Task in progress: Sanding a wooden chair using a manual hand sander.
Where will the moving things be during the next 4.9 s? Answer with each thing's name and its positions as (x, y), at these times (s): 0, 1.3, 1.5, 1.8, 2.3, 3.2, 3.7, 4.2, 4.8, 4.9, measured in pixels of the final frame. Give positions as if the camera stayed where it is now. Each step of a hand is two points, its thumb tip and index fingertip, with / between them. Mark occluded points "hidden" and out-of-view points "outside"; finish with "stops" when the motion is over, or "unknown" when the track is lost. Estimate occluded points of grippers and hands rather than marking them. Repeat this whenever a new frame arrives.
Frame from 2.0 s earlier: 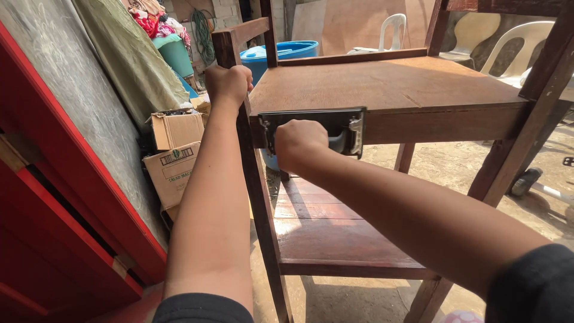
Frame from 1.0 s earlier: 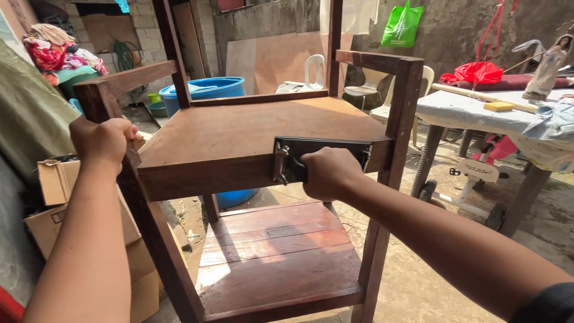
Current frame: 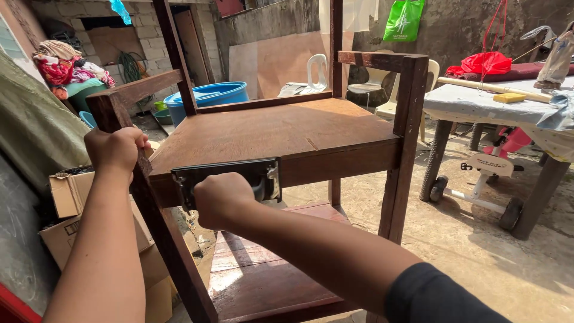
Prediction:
black hand sander: (228, 184) (257, 169) (263, 120) (265, 135) (258, 141) (241, 130) (233, 130) (173, 88) (175, 91) (171, 93)
left hand: (137, 134)/(138, 135) (135, 134)/(140, 138) (142, 136)/(144, 137) (147, 134)/(147, 134) (167, 164)/(161, 157) (94, 164)/(110, 155) outside/(153, 1) outside outside/(161, 1) outside/(162, 1)
right hand: (214, 210)/(217, 210) (251, 184)/(251, 176) (249, 122)/(254, 122) (247, 131)/(251, 132) (241, 140)/(243, 137) (224, 133)/(234, 130) (232, 109)/(242, 126) (182, 77)/(174, 84) stops

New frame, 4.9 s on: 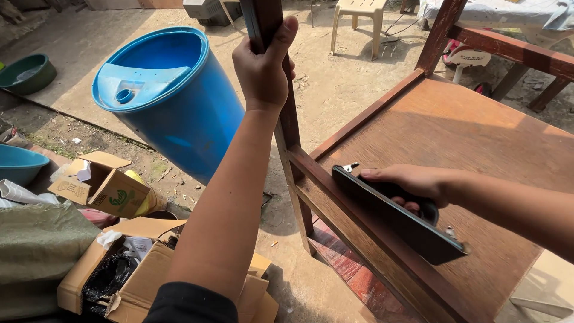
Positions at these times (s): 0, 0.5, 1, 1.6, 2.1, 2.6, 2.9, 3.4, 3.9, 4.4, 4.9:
black hand sander: (400, 212) (373, 159) (536, 214) (399, 220) (384, 215) (351, 184) (386, 208) (372, 192) (357, 184) (358, 186) (443, 181)
left hand: (294, 20)/(288, 43) (296, 19)/(288, 42) (293, 21)/(284, 44) (297, 21)/(289, 47) (303, 26)/(295, 47) (309, 31)/(302, 49) (308, 28)/(301, 51) (306, 30)/(299, 53) (301, 34)/(300, 51) (300, 26)/(297, 47) outside/(296, 24)
right hand: (359, 169)/(364, 187) (355, 130)/(364, 152) (498, 144)/(477, 169) (374, 188)/(381, 215) (354, 175)/(358, 194) (337, 161)/(351, 183) (349, 169)/(360, 195) (339, 163)/(349, 186) (339, 153)/(353, 171) (339, 156)/(338, 172) (443, 144)/(447, 165)

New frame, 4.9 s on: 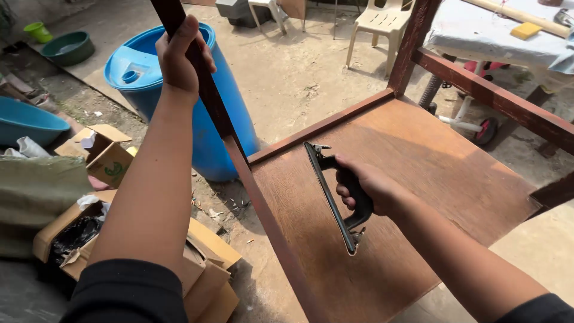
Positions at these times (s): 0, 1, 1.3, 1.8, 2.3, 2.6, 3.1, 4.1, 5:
black hand sander: (336, 197) (313, 191) (309, 229) (310, 263) (292, 205) (305, 266) (290, 209) (306, 284) (298, 250)
left hand: (190, 29)/(199, 51) outside outside outside outside outside outside outside outside
right hand: (339, 164)/(342, 183) (332, 207)/(323, 199) (332, 249)/(329, 239) (342, 260)/(336, 265) (327, 234)/(322, 233) (344, 268)/(337, 269) (321, 237)/(320, 229) (347, 279)/(340, 282) (335, 257)/(326, 262)

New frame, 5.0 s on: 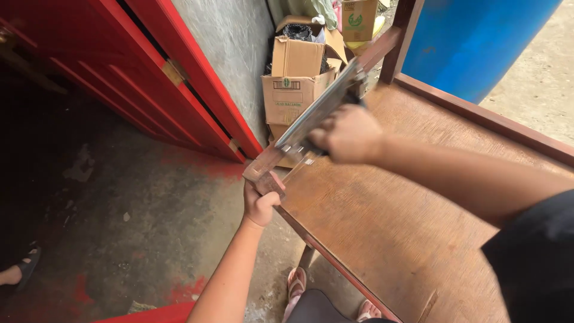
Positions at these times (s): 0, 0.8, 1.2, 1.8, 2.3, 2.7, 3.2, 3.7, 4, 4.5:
black hand sander: (323, 112) (305, 119) (386, 56) (320, 119) (397, 165) (383, 106) (330, 122) (316, 118) (319, 115) (354, 97)
left hand: (269, 194)/(271, 181) (267, 191)/(271, 177) (268, 191)/(272, 180) (268, 187)/(271, 175) (272, 181)/(273, 169) (274, 180)/(272, 167) (269, 184)/(272, 173) (268, 188)/(271, 180) stops
right hand: (327, 142)/(320, 136) (317, 154)/(313, 145) (379, 92)/(377, 87) (324, 148)/(324, 137) (404, 138)/(414, 129) (390, 136)/(381, 115) (327, 151)/(325, 141) (328, 139)/(323, 133) (323, 145)/(317, 136) (350, 130)/(347, 122)

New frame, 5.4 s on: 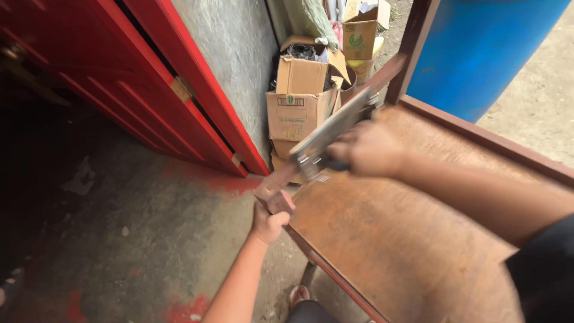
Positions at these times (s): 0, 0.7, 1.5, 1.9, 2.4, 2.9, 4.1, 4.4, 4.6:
black hand sander: (335, 136) (346, 150) (379, 99) (378, 91) (363, 121) (375, 100) (374, 95) (335, 142) (363, 105)
left hand: (281, 214)/(285, 206) (277, 212)/(280, 203) (283, 242)/(290, 226) (269, 220)/(277, 213) (245, 219)/(251, 211) (275, 232)/(277, 219) (279, 221)/(282, 206) (282, 217)/(284, 201) (280, 216)/(283, 201)
right hand: (346, 164)/(337, 155) (356, 158)/(353, 150) (393, 88)/(399, 96) (390, 84)/(398, 90) (381, 102)/(386, 114) (390, 91)/(395, 98) (385, 90)/(390, 97) (347, 135)/(346, 135) (375, 103)/(377, 109)

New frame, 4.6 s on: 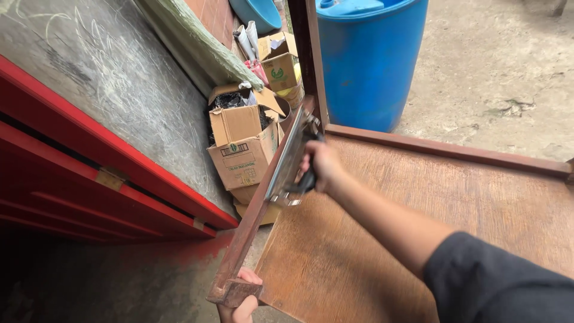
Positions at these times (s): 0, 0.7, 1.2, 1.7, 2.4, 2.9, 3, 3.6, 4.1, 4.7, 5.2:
black hand sander: (294, 156) (294, 159) (261, 225) (342, 247) outside (299, 284) (368, 273) (268, 266) (279, 227) (269, 233) (241, 267)
left hand: (250, 298)/(247, 279) (249, 304)/(248, 288) (250, 302)/(245, 270) (237, 318)/(238, 280) (171, 257)/(179, 243) outside unknown
right hand: (305, 150)/(308, 155) (303, 158)/(303, 165) (281, 204)/(282, 209) (355, 248)/(360, 249) outside (271, 300)/(288, 264) (328, 295)/(335, 259) (281, 287)/(264, 263) (291, 245)/(282, 239) (283, 251)/(271, 243) (260, 270)/(241, 250)

